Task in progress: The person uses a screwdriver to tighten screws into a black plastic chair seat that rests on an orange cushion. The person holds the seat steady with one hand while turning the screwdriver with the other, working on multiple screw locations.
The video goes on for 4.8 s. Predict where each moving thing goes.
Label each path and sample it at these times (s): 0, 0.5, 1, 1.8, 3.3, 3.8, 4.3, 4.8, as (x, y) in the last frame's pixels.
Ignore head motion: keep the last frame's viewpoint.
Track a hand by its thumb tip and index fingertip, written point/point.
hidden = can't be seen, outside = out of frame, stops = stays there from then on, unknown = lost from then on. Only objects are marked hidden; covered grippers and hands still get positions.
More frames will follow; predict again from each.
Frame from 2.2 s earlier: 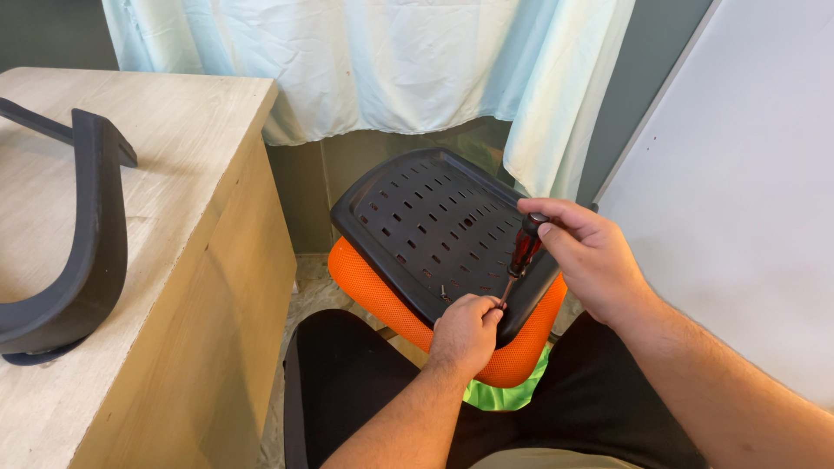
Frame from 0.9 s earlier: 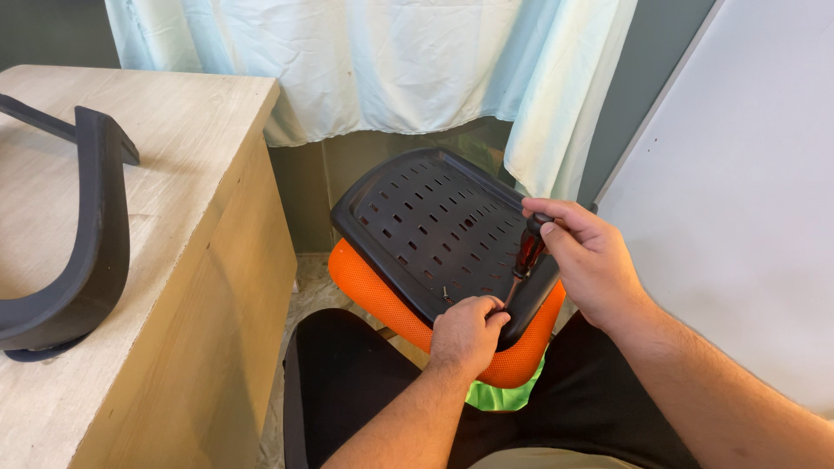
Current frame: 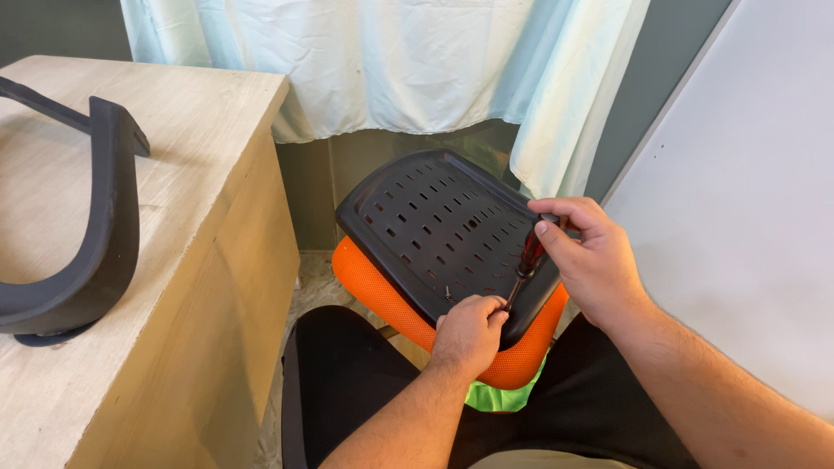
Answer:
right hand: (542, 225)/(533, 210) (560, 225)/(543, 203) (543, 229)/(533, 211) (547, 228)/(535, 200) (552, 225)/(542, 208) (564, 220)/(546, 201) (554, 223)/(542, 206) (555, 225)/(546, 199)

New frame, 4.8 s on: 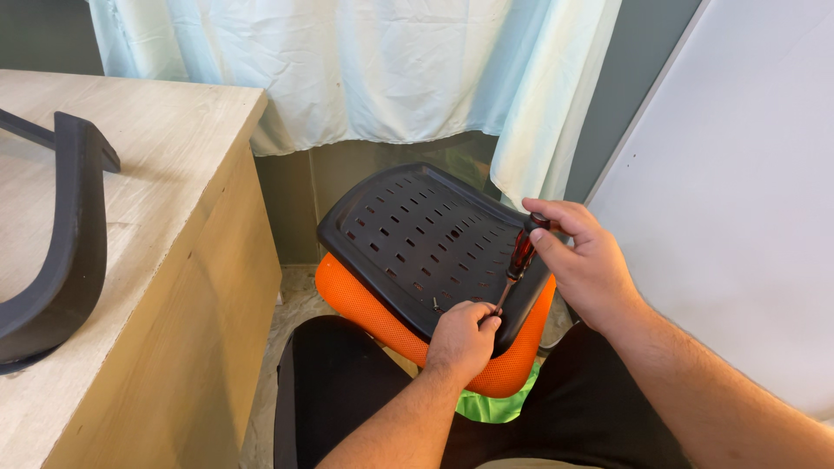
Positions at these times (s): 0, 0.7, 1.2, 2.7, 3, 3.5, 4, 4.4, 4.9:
left hand: (498, 318)/(496, 314) (496, 320)/(493, 313) (497, 315)/(497, 311) (500, 321)/(497, 312) (503, 321)/(495, 316) (502, 319)/(502, 310) (531, 261)/(534, 231) (529, 258)/(527, 240) (531, 270)/(530, 255)
right hand: (536, 232)/(527, 206) (538, 231)/(528, 219) (543, 230)/(526, 205) (552, 227)/(536, 203) (550, 223)/(534, 200) (538, 227)/(524, 208) (552, 225)/(527, 209) (546, 225)/(527, 206) (545, 229)/(530, 209)

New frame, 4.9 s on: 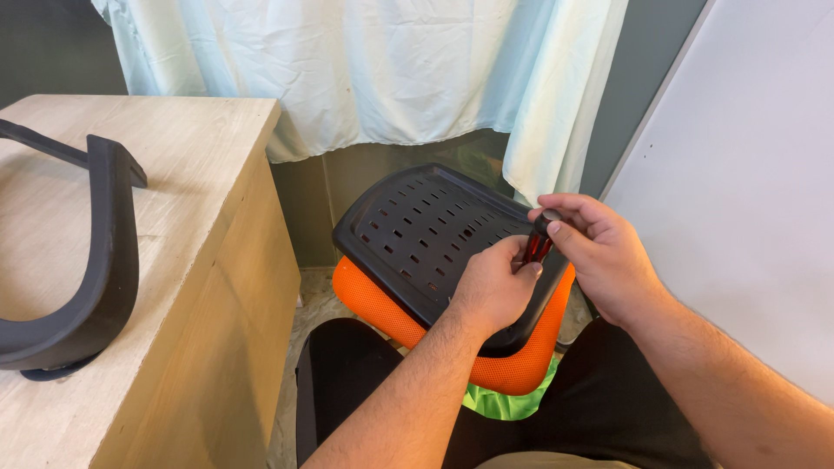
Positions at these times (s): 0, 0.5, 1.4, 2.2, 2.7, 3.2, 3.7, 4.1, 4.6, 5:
left hand: (542, 266)/(541, 251) (544, 282)/(529, 256) (520, 314)/(509, 310) (516, 316)/(513, 313) (518, 315)/(516, 309) (518, 317)/(515, 307) (517, 317)/(511, 310) (516, 313)/(515, 309) (513, 312)/(514, 306) (514, 313)/(509, 305)
right hand: (555, 224)/(539, 205) (549, 225)/(535, 199) (544, 227)/(535, 199) (555, 213)/(544, 190) (546, 212)/(532, 200) stops

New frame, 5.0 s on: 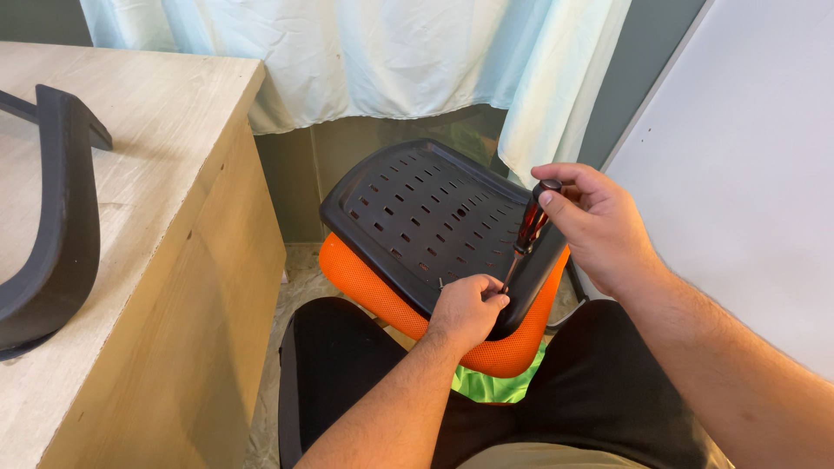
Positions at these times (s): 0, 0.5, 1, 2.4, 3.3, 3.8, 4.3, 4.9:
red and black handled screwdriver: (530, 227) (529, 225) (519, 233) (520, 272) (529, 263) (531, 259) (535, 268) (530, 268)
left hand: (505, 298)/(500, 290) (506, 296)/(503, 293) (512, 300)/(503, 297) (462, 303)/(453, 293) (474, 313)/(475, 310) (472, 339)/(474, 293) (504, 344)/(484, 307) (490, 322)/(487, 320)
right hand: (546, 194)/(533, 176) (547, 191)/(531, 171) (531, 216)/(519, 180) (536, 267)/(532, 246) (545, 256)/(545, 239) (542, 247)/(549, 230) (548, 251)/(552, 239) (536, 248)/(541, 234)

